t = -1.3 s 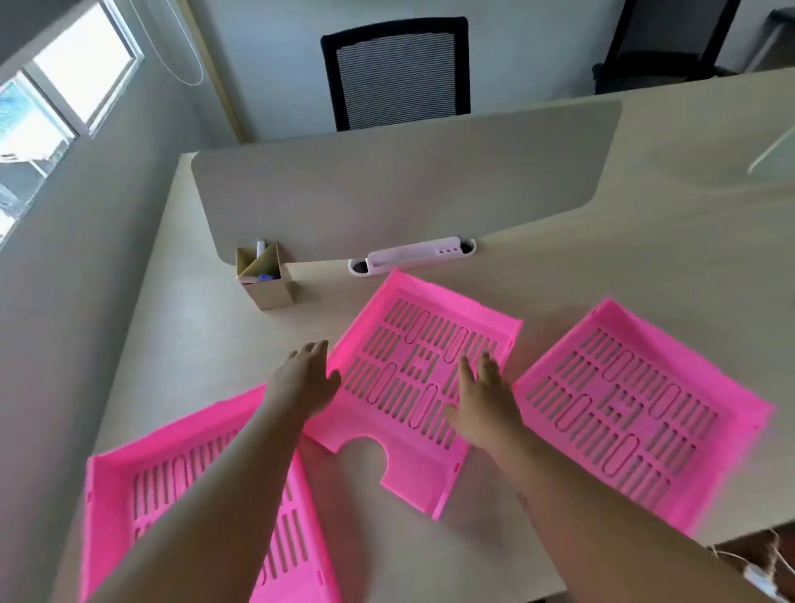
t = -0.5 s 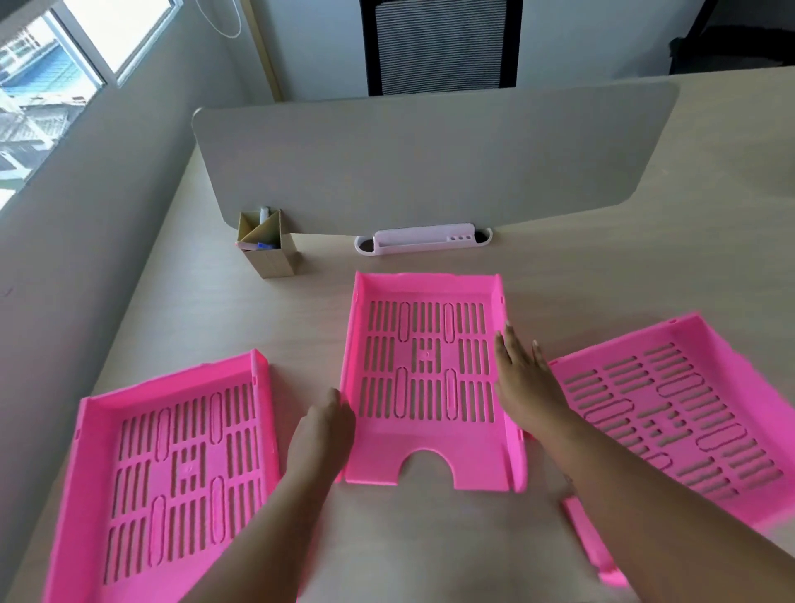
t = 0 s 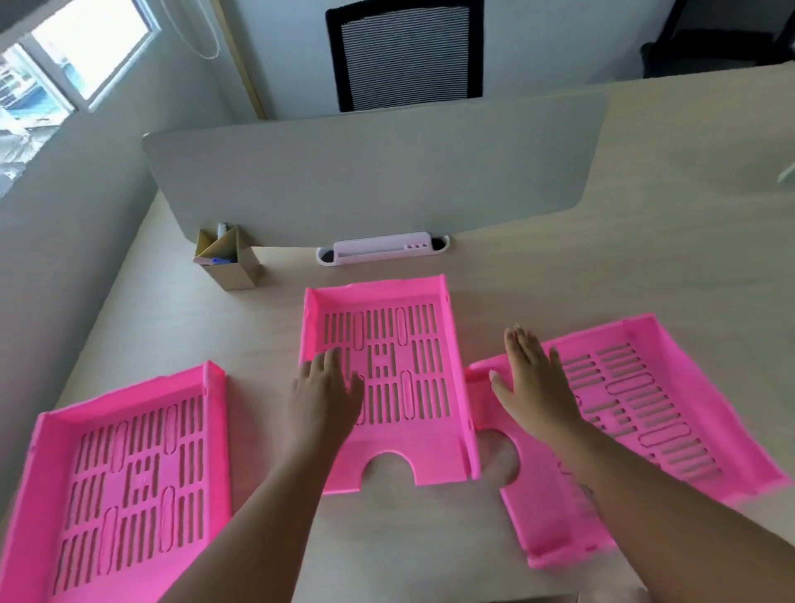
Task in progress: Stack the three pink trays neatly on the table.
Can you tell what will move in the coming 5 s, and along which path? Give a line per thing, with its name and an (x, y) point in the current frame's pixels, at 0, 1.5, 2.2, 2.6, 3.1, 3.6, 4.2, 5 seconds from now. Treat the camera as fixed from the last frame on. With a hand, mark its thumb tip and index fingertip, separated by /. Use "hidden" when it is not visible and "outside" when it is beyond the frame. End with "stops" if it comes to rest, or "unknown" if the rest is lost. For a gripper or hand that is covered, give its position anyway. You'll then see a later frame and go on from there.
pink plastic letter tray: (611, 426) (401, 357) (385, 365) (387, 362) (395, 356) (400, 351) stops
pink plastic letter tray: (134, 495) (134, 495) (134, 495) (134, 495) (134, 495) (134, 495) (139, 502) (278, 348)
left hand: (353, 375)/(339, 357) (311, 350)/(305, 363) (289, 387)/(283, 407) (297, 379)/(312, 397) (305, 379)/(330, 400) (170, 435)/(171, 433) (9, 586)/(8, 579) (144, 388)/(155, 397)
right hand: (495, 370)/(512, 329) (488, 319)/(499, 279) (452, 322)/(458, 283) (450, 330)/(458, 299) (475, 350)/(478, 357) (304, 350)/(315, 314) (195, 480)/(225, 446) (364, 336)/(377, 315)

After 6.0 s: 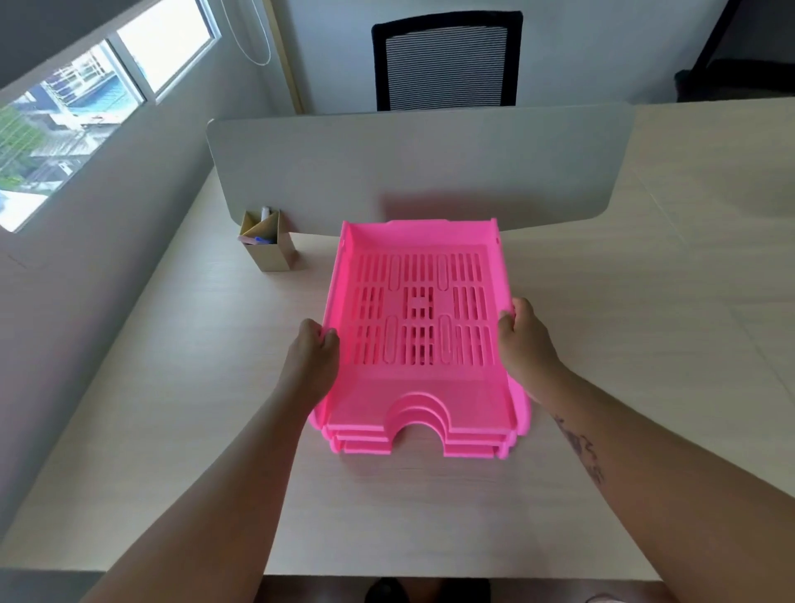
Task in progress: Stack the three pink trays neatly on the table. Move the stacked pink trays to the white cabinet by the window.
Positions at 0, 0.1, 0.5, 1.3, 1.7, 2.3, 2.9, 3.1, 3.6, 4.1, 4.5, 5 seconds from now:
pink plastic letter tray: (417, 429) (417, 429) (417, 429) (414, 425) (426, 365) (351, 256) outside hidden hidden hidden hidden hidden
pink plastic letter tray: (419, 410) (419, 410) (419, 410) (416, 400) (426, 334) (330, 207) outside hidden hidden hidden hidden hidden
pink plastic letter tray: (420, 318) (420, 318) (423, 318) (418, 309) (423, 235) (272, 61) hidden hidden hidden hidden hidden hidden
left hand: (330, 328)/(329, 339) (338, 332)/(334, 338) (350, 407)/(348, 390) (334, 382)/(350, 378) (323, 318)/(345, 320) (150, 208)/(183, 224) unknown
right hand: (506, 309)/(507, 302) (497, 315)/(503, 303) (496, 386)/(500, 373) (490, 379)/(482, 381) (532, 308)/(502, 307) (467, 107)/(419, 135) unknown

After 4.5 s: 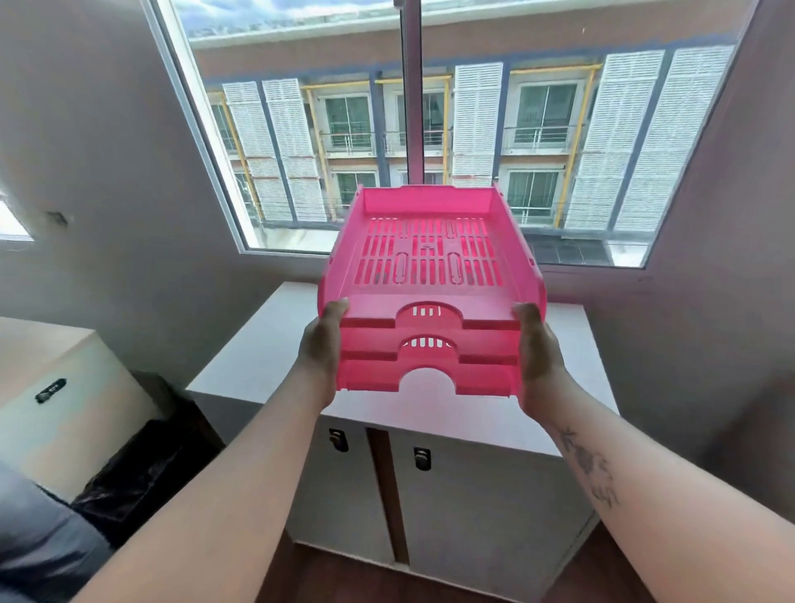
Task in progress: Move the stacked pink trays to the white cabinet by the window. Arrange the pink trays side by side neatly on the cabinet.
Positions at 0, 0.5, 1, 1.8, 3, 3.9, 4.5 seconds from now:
pink plastic letter tray: (426, 362) (422, 396) (408, 410) stops
pink plastic letter tray: (427, 329) (423, 369) (440, 332) (440, 332) (440, 332) (429, 340) (476, 320)
pink plastic letter tray: (429, 254) (424, 299) (422, 305) (310, 281) (277, 346) (269, 344) (269, 344)
left hand: (346, 302)/(364, 306) (348, 331)/(360, 338) (351, 309)/(358, 313) (222, 287)/(236, 280) (210, 297)/(208, 287) (357, 319)/(364, 318) (402, 296)/(410, 302)
right hand: (513, 308)/(496, 310) (480, 338)/(475, 344) (472, 300)/(510, 305) (363, 271)/(365, 260) (315, 289)/(322, 279) (484, 327)/(486, 329) (546, 317)/(540, 315)

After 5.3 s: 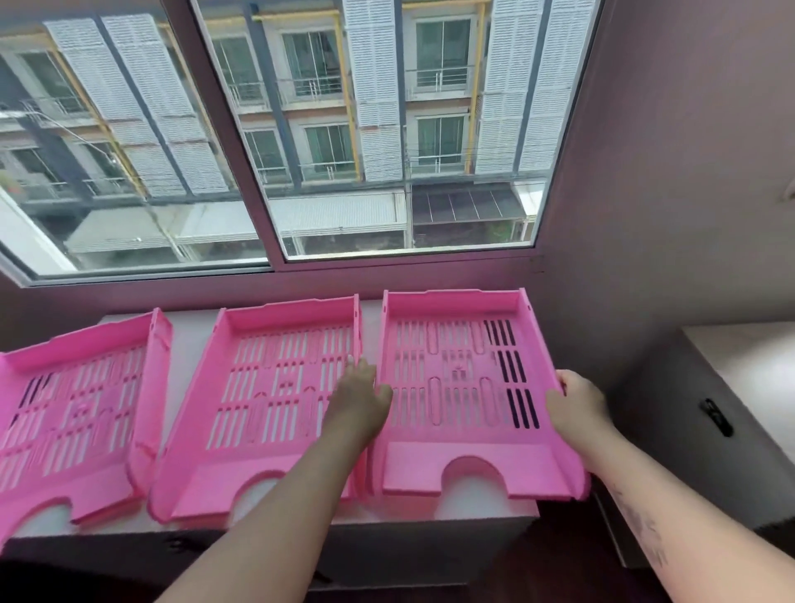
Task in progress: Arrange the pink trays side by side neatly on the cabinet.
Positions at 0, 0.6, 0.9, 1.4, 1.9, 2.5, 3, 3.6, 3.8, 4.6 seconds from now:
pink plastic letter tray: (283, 398) (283, 398) (283, 398) (272, 382) (272, 367) stops
pink plastic letter tray: (461, 388) (453, 386) (438, 379) (428, 368) (425, 356) stops
pink plastic letter tray: (75, 423) (75, 423) (75, 423) (75, 423) (75, 423) (75, 423) (55, 416) (92, 380) (101, 374) (86, 382)
left hand: (382, 385)/(371, 363) (384, 437)/(348, 391) (368, 428)/(342, 388) (363, 437)/(330, 392) (358, 412)/(327, 371) (265, 416)/(239, 387) (133, 456)/(133, 426) (118, 464)/(161, 423) (126, 464)/(168, 423) (158, 441)/(158, 412)
right hand: (559, 393)/(539, 391) (546, 431)/(542, 392) (529, 418)/(521, 383) (438, 450)/(447, 409) (403, 444)/(416, 392) (333, 434)/(357, 384) (191, 462)/(240, 406) (195, 461)/(240, 404) (189, 460)/(238, 406) (276, 419)/(315, 371)

